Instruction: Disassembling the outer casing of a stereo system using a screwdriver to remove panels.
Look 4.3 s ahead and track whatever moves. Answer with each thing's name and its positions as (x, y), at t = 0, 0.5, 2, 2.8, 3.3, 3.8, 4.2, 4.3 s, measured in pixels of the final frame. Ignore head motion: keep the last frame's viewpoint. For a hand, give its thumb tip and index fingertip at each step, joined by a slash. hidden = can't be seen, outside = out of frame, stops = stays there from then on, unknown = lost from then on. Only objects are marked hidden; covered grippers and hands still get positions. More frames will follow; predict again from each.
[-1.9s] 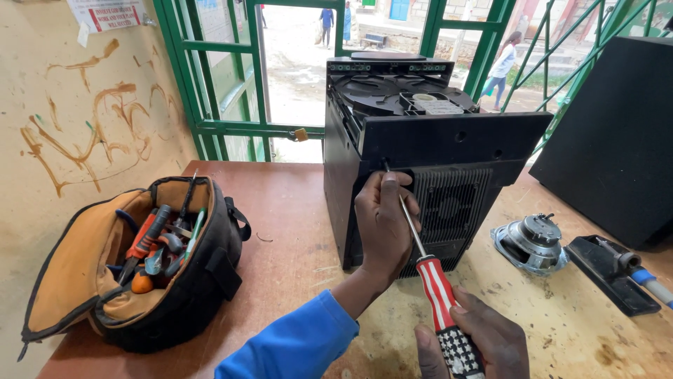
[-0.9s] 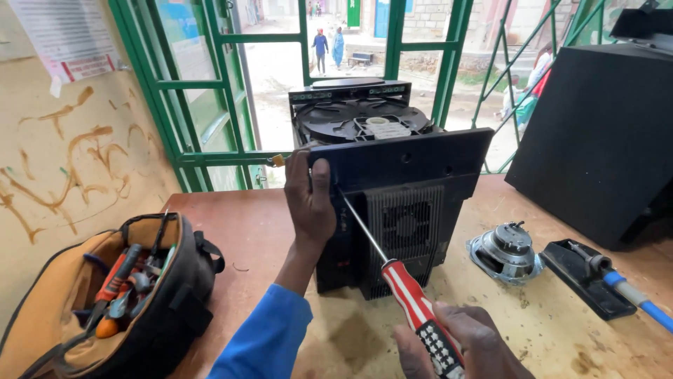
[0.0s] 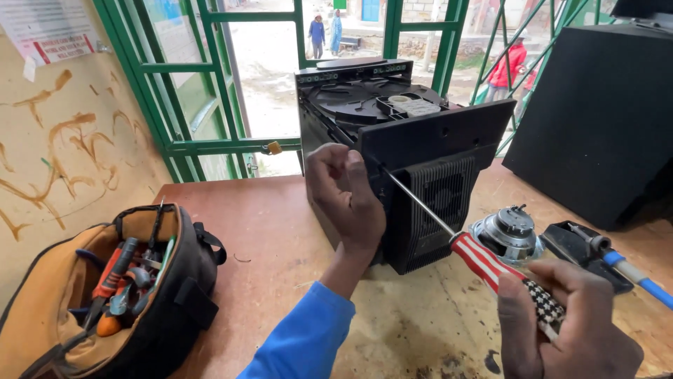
screwdriver with stars-and-stripes handle: (475, 255) (486, 251) (490, 249) (476, 264) (483, 257) (481, 262) (484, 264) (492, 269)
left hand: (351, 157)/(350, 156) (407, 182)/(411, 208) (411, 177)/(421, 187) (410, 179)/(419, 184) (411, 179)/(418, 183) (415, 182)/(423, 186) (414, 188)/(421, 177) (418, 189)/(420, 180)
right hand: (505, 272)/(537, 267) (516, 277)/(550, 264) (512, 284)/(568, 270) (483, 303)/(542, 269) (491, 297)/(551, 268) (486, 303)/(546, 280) (503, 306)/(549, 292) (511, 309)/(552, 297)

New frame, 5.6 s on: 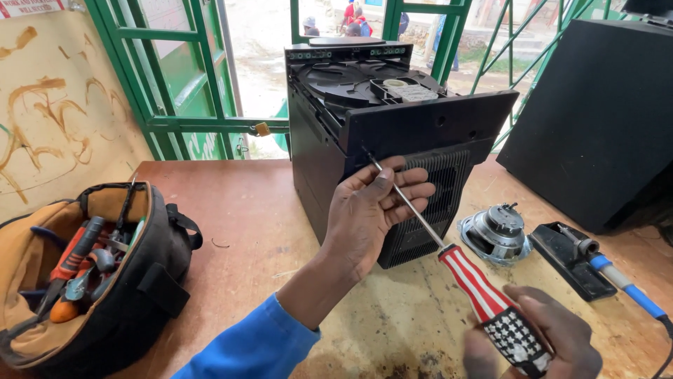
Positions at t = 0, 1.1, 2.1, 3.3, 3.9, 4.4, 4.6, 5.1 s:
screwdriver with stars-and-stripes handle: (462, 271) (464, 265) (467, 265) (637, 329) (559, 300) (486, 274) (458, 269) (461, 239)
left hand: (390, 168)/(405, 162) (396, 171)/(406, 170) (386, 168)/(407, 164) (525, 223)/(507, 230) (460, 224)/(456, 241) (323, 161)/(324, 169) (334, 165)/(328, 156) (290, 127)/(280, 127)
right hand: (477, 314)/(518, 304) (475, 301)/(522, 292) (476, 302)/(520, 297) outside unknown

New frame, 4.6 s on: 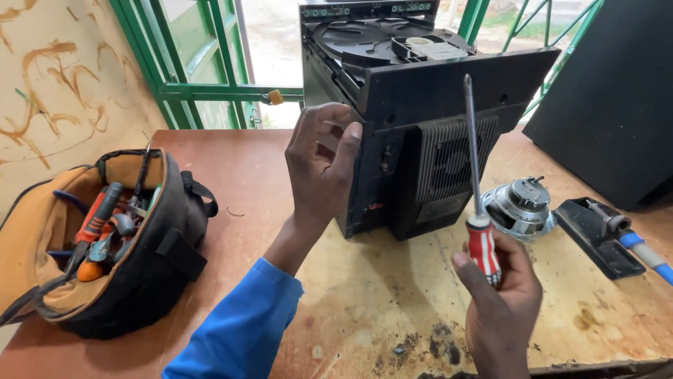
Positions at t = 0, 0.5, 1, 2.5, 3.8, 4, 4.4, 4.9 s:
screwdriver with stars-and-stripes handle: (481, 240) (485, 211) (459, 213) (535, 99) (426, 223) (426, 221) (423, 221) (424, 212)
black and silver stereo unit: (403, 116) (403, 116) (403, 119) (375, 113) stops
left hand: (354, 126)/(348, 117) (307, 88)/(295, 90) (294, 45)/(311, 66) (356, 160)/(320, 137) (369, 123)/(390, 120) (367, 123)/(389, 119) (366, 122)/(388, 120) (366, 117)/(389, 118)
right hand: (460, 257)/(482, 234) (461, 204)/(457, 222) (439, 206)/(460, 189) (536, 102)/(534, 108) (418, 259)/(460, 244) (418, 254)/(455, 242) (413, 260)/(450, 245) (432, 240)/(458, 236)

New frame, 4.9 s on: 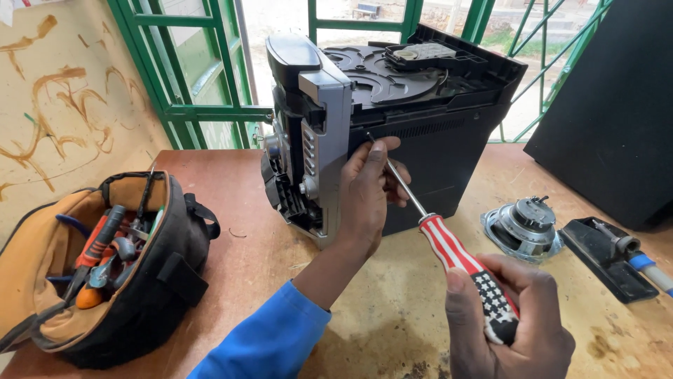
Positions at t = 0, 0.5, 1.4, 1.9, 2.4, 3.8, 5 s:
screwdriver with stars-and-stripes handle: (443, 239) (454, 231) (459, 235) (469, 230) (471, 231) (470, 234) (487, 228)
left hand: (379, 142)/(401, 143) (391, 141)/(403, 160) (397, 144)/(404, 155) (399, 142)/(405, 151) (393, 144)/(403, 145) (396, 146)/(405, 144) (404, 143)/(410, 152)
right hand: (453, 269)/(478, 263) (473, 261)/(455, 269) (477, 274)/(480, 265) (484, 279)/(510, 256) (489, 275)/(521, 250) (496, 269)/(514, 252) (495, 260)/(533, 243)

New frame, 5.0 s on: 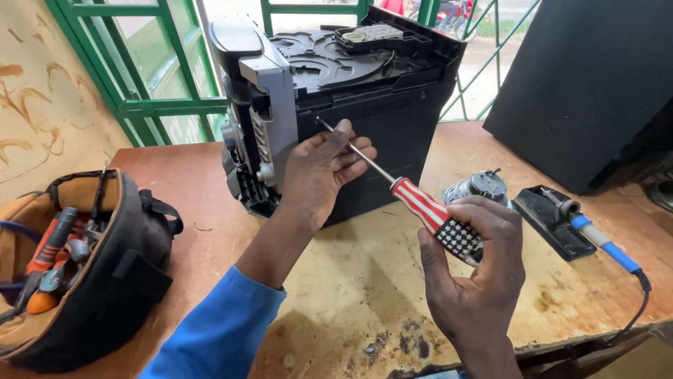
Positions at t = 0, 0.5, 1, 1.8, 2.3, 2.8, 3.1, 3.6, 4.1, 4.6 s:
screwdriver with stars-and-stripes handle: (416, 200) (420, 198) (415, 203) (411, 210) (415, 215) (414, 210) (410, 206) (408, 203) (414, 204) (420, 205)
left hand: (345, 125)/(355, 134) (339, 129)/(355, 126) (340, 132)/(351, 127) (339, 132)/(350, 127) (338, 133)/(350, 128) (342, 132)/(348, 130) (344, 128)/(347, 133) (337, 132)/(348, 124) (332, 134)/(318, 122) (350, 147)/(311, 118)
right hand: (425, 229)/(455, 209) (448, 230)/(467, 211) (440, 228)/(455, 214) (439, 232)/(462, 211) (424, 250)/(457, 234) (424, 246)/(456, 228) (423, 244)/(451, 225) (423, 234)/(453, 213) (426, 228)/(456, 214) (431, 230)/(461, 216)

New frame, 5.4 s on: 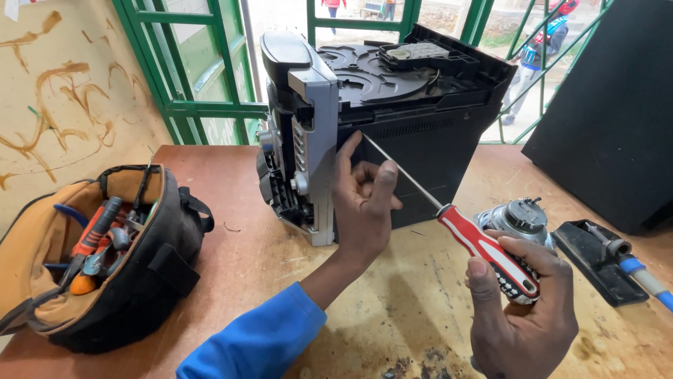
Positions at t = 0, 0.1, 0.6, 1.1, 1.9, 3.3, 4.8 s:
left hand: (388, 163)/(357, 132) (390, 165)/(358, 132) (398, 166)/(362, 132) (401, 166)/(364, 134) (401, 169)/(359, 134) (407, 171)/(357, 133) (407, 172)/(361, 134)
right hand: (479, 260)/(505, 243) (477, 259)/(503, 243) (468, 264)/(496, 246) (486, 258)/(520, 238) (492, 255)/(508, 240) (488, 261)/(503, 243) (462, 274)/(482, 258)

